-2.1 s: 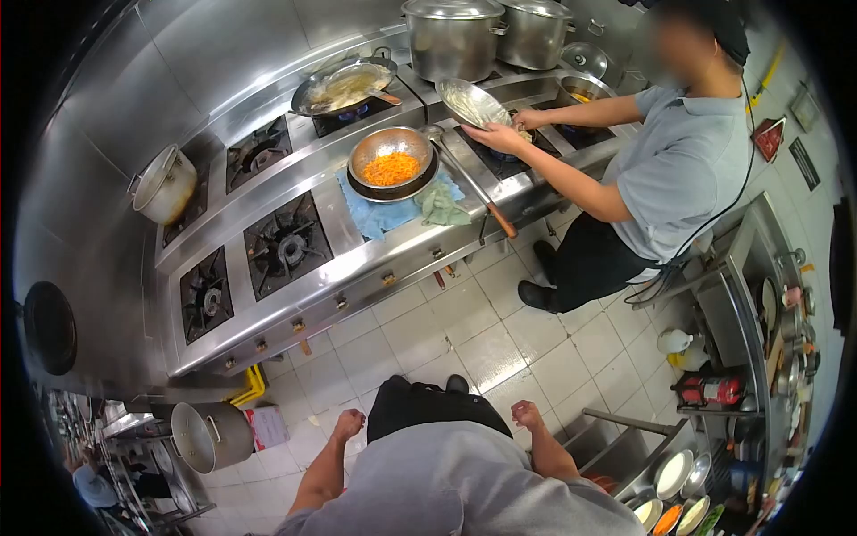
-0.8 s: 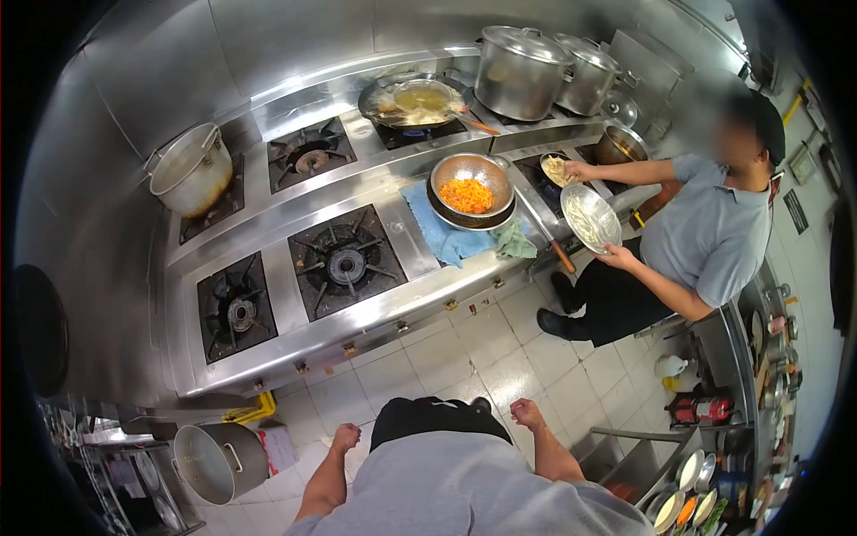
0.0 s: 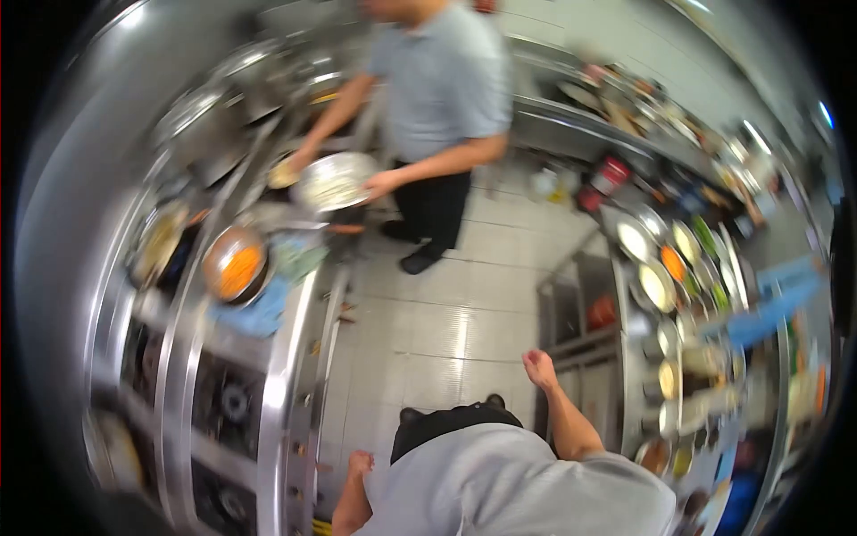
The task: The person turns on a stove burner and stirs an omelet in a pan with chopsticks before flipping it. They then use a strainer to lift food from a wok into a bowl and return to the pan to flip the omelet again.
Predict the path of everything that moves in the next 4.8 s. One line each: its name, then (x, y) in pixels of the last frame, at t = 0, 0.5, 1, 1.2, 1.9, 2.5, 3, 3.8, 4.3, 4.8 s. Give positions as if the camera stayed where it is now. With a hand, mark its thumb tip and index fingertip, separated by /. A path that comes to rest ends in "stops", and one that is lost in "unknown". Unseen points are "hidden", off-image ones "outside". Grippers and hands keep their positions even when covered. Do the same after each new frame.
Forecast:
long wooden chopstick: hidden hidden hidden (742, 287) (772, 276) (534, 331) (277, 345) (274, 380) (293, 353) (295, 374)
long wooden chopstick: hidden hidden hidden (739, 276) (797, 285) (551, 357) (327, 356) (318, 329) (349, 272) (318, 280)
left hand: (369, 454)/(372, 458) (421, 396)/(425, 401) (466, 398)/(467, 402) (452, 415)/(454, 420) (465, 407)/(466, 412) (533, 311)/(553, 315) (270, 331)/(280, 332) (282, 382)/(292, 378) (314, 381)/(312, 379) (314, 364)/(329, 362)
right hand: (525, 357)/(528, 358) (703, 339)/(706, 336) (750, 286)/(762, 284) (747, 280)/(755, 281) (796, 268)/(788, 261) (534, 371)/(524, 370) (393, 353)/(374, 366) (336, 329)/(347, 331) (371, 266)/(376, 267) (349, 290)/(354, 295)

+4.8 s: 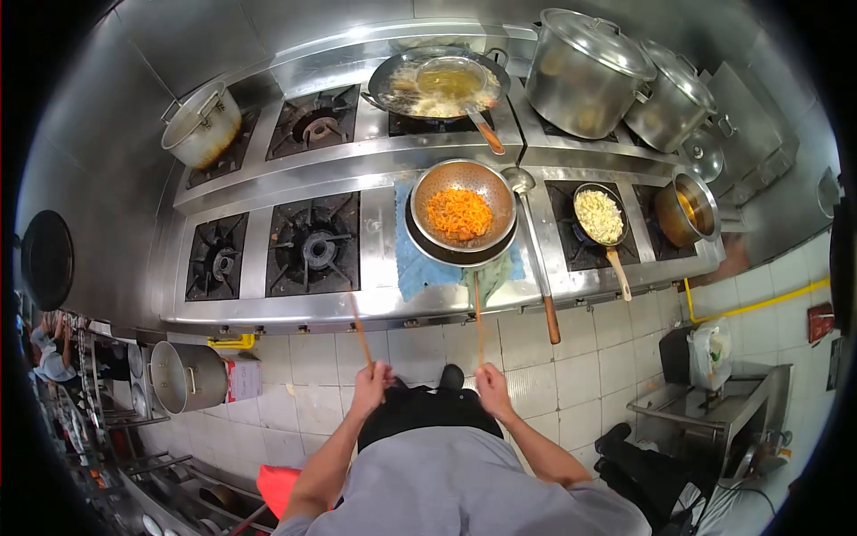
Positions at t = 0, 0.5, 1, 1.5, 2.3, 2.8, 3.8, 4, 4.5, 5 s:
long wooden chopstick: (363, 340) (391, 343) (292, 359) (311, 375) (417, 407) (415, 428) (410, 460) (424, 475) (429, 504) (428, 495)
long wooden chopstick: (479, 327) (394, 363) (295, 366) (314, 380) (418, 413) (417, 432) (412, 460) (426, 475) (432, 503) (432, 495)
left hand: (381, 362)/(390, 372) (394, 352)/(405, 362) (306, 369)/(307, 384) (327, 398)/(330, 409) (425, 439)/(425, 449) (427, 456)/(430, 464) (423, 480)/(428, 486) (435, 490)/(439, 496) (440, 519)/(445, 526) (441, 514)/(446, 520)
right hand: (478, 372)/(475, 377) (383, 391)/(383, 396) (473, 339)/(470, 333) (525, 369)/(522, 363) (578, 305)/(584, 302) (579, 300)/(584, 297) (586, 352)/(590, 346) (591, 350)/(595, 343) (576, 301)/(584, 298) (577, 300)/(585, 298)

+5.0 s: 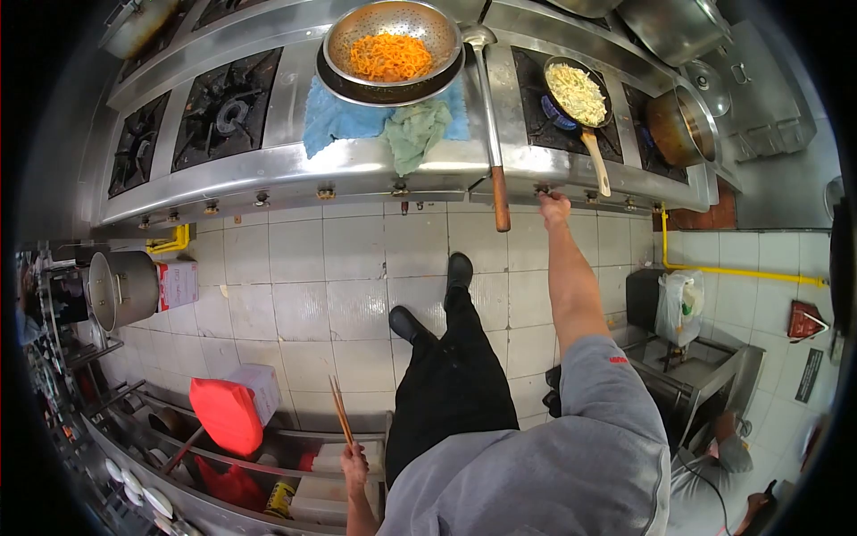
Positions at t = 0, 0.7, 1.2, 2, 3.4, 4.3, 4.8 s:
long wooden chopstick: (341, 417) (342, 422) (339, 416) (382, 331) (409, 275) (458, 154) (437, 223)
long wooden chopstick: (345, 417) (346, 422) (344, 417) (388, 331) (416, 276) (465, 155) (442, 224)
left hand: (354, 442)/(361, 451) (355, 446)/(362, 454) (353, 439)/(359, 448) (391, 359)/(394, 370) (426, 310)/(415, 326) (479, 200)/(464, 210) (460, 260)/(463, 267)
right hand: (539, 194)/(551, 195) (540, 192)/(552, 195) (578, 216)/(566, 217) (591, 160)/(579, 169) (617, 172)/(615, 185) (611, 161)/(609, 175) (618, 170)/(617, 181)

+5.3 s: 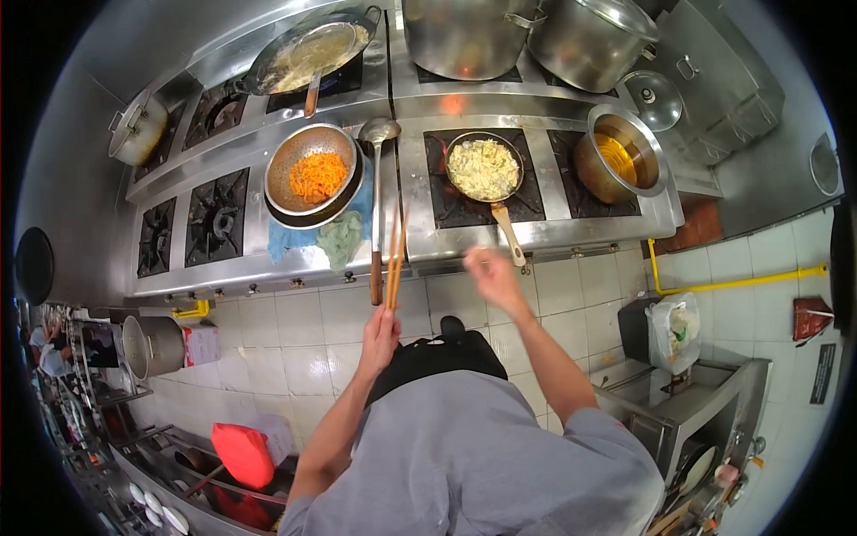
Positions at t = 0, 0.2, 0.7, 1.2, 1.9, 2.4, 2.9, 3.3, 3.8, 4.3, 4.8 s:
long wooden chopstick: (390, 275) (448, 255) (431, 177) (449, 161) (457, 173) (447, 172) (445, 172) (449, 177) (458, 180) (454, 176) (451, 179)
long wooden chopstick: (398, 275) (455, 255) (539, 163) (528, 154) (538, 168) (534, 176) (517, 158) (530, 164) (543, 174) (521, 158) (531, 164)
left hand: (390, 310)/(401, 310) (438, 286)/(446, 292) (418, 194)/(417, 189) (438, 170)/(438, 169) (445, 185)/(447, 181) (435, 189)/(437, 186) (434, 189)/(435, 185) (436, 195)/(438, 189) (445, 196)/(447, 190) stops
right hand: (469, 261)/(471, 254) (446, 283)/(440, 285) (558, 172)/(557, 173) (543, 159)/(539, 156) (555, 176)/(550, 172) (551, 187)/(549, 184) (529, 166)/(527, 164) (546, 174)/(544, 171) (561, 185)/(558, 181) (537, 166)/(535, 166) (546, 170)/(545, 169)

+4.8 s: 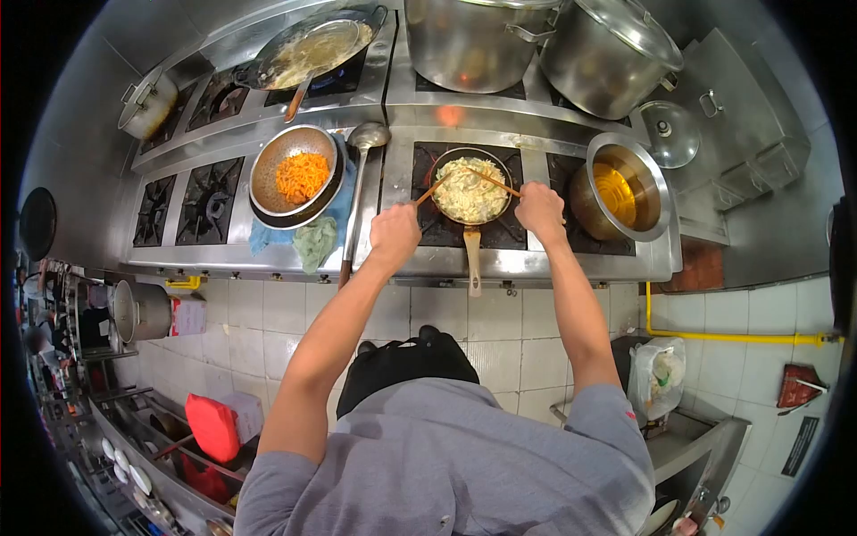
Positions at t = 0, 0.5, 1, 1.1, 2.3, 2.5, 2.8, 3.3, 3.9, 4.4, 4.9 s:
long wooden chopstick: (419, 201) (420, 217) (413, 197) (415, 196) (415, 210) (420, 219) (421, 235) (325, 295) (271, 363) (273, 362) (295, 390)
long wooden chopstick: (512, 192) (512, 211) (496, 194) (498, 194) (518, 209) (530, 226) (503, 241) (331, 293) (275, 363) (277, 361) (299, 389)
left hand: (407, 220)/(409, 216) (400, 236)/(406, 229) (400, 214)/(400, 215) (402, 212)/(402, 214) (399, 230)/(401, 227) (399, 239)/(404, 233) (399, 268)/(402, 271) (338, 299)/(344, 304) (291, 377)/(297, 382) (288, 377)/(293, 384) (305, 406)/(306, 415)
right hand: (527, 201)/(527, 199) (529, 222)/(528, 220) (513, 203)/(513, 196) (516, 201)/(517, 195) (535, 221)/(534, 215) (547, 238)/(545, 234) (513, 268)/(512, 262) (465, 251)/(459, 258) (475, 250)/(471, 273) (486, 251)/(485, 265) (476, 250)/(478, 265)

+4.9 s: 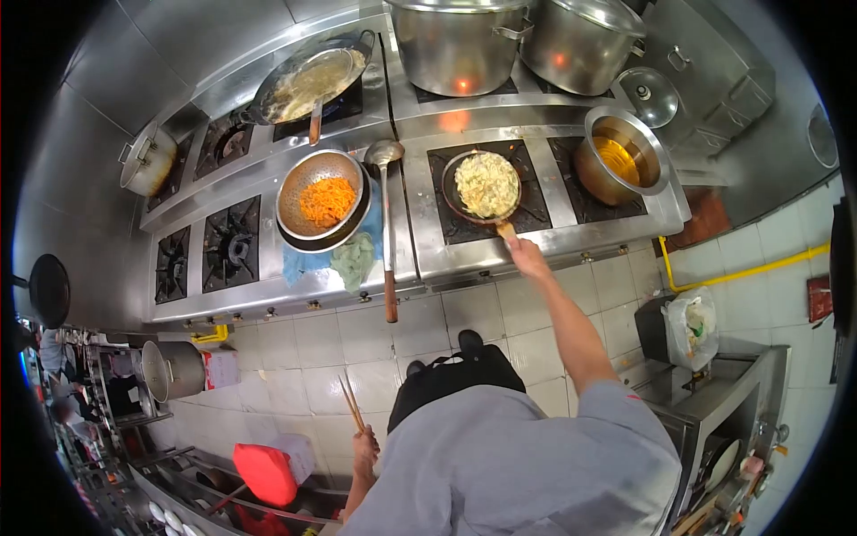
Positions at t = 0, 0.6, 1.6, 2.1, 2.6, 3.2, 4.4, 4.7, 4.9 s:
long wooden chopstick: (355, 411) (352, 417) (335, 414) (361, 425) (342, 410) (355, 391) (520, 228) (469, 194) (468, 187)
long wooden chopstick: (359, 410) (356, 416) (338, 413) (364, 424) (346, 408) (359, 391) (535, 236) (562, 197) (549, 188)
small wooden-handled frying pan with omelet: (482, 186) (482, 187) (486, 183) (475, 185) (478, 170) (467, 150) (496, 176) stops
left hand: (368, 425)/(370, 434) (367, 435)/(368, 439) (346, 429)/(351, 433) (371, 442)/(375, 450) (355, 428)/(357, 435) (364, 412)/(364, 419) (513, 266)/(512, 273) (452, 216)/(452, 209) (456, 199)/(454, 202)
right hand: (510, 234)/(513, 249) (508, 235)/(511, 252) (512, 238)/(506, 245) (502, 241)/(499, 249) (511, 229)/(515, 248) (509, 221)/(510, 242) (531, 244)/(525, 249) (576, 203)/(572, 197) (553, 187)/(550, 189)

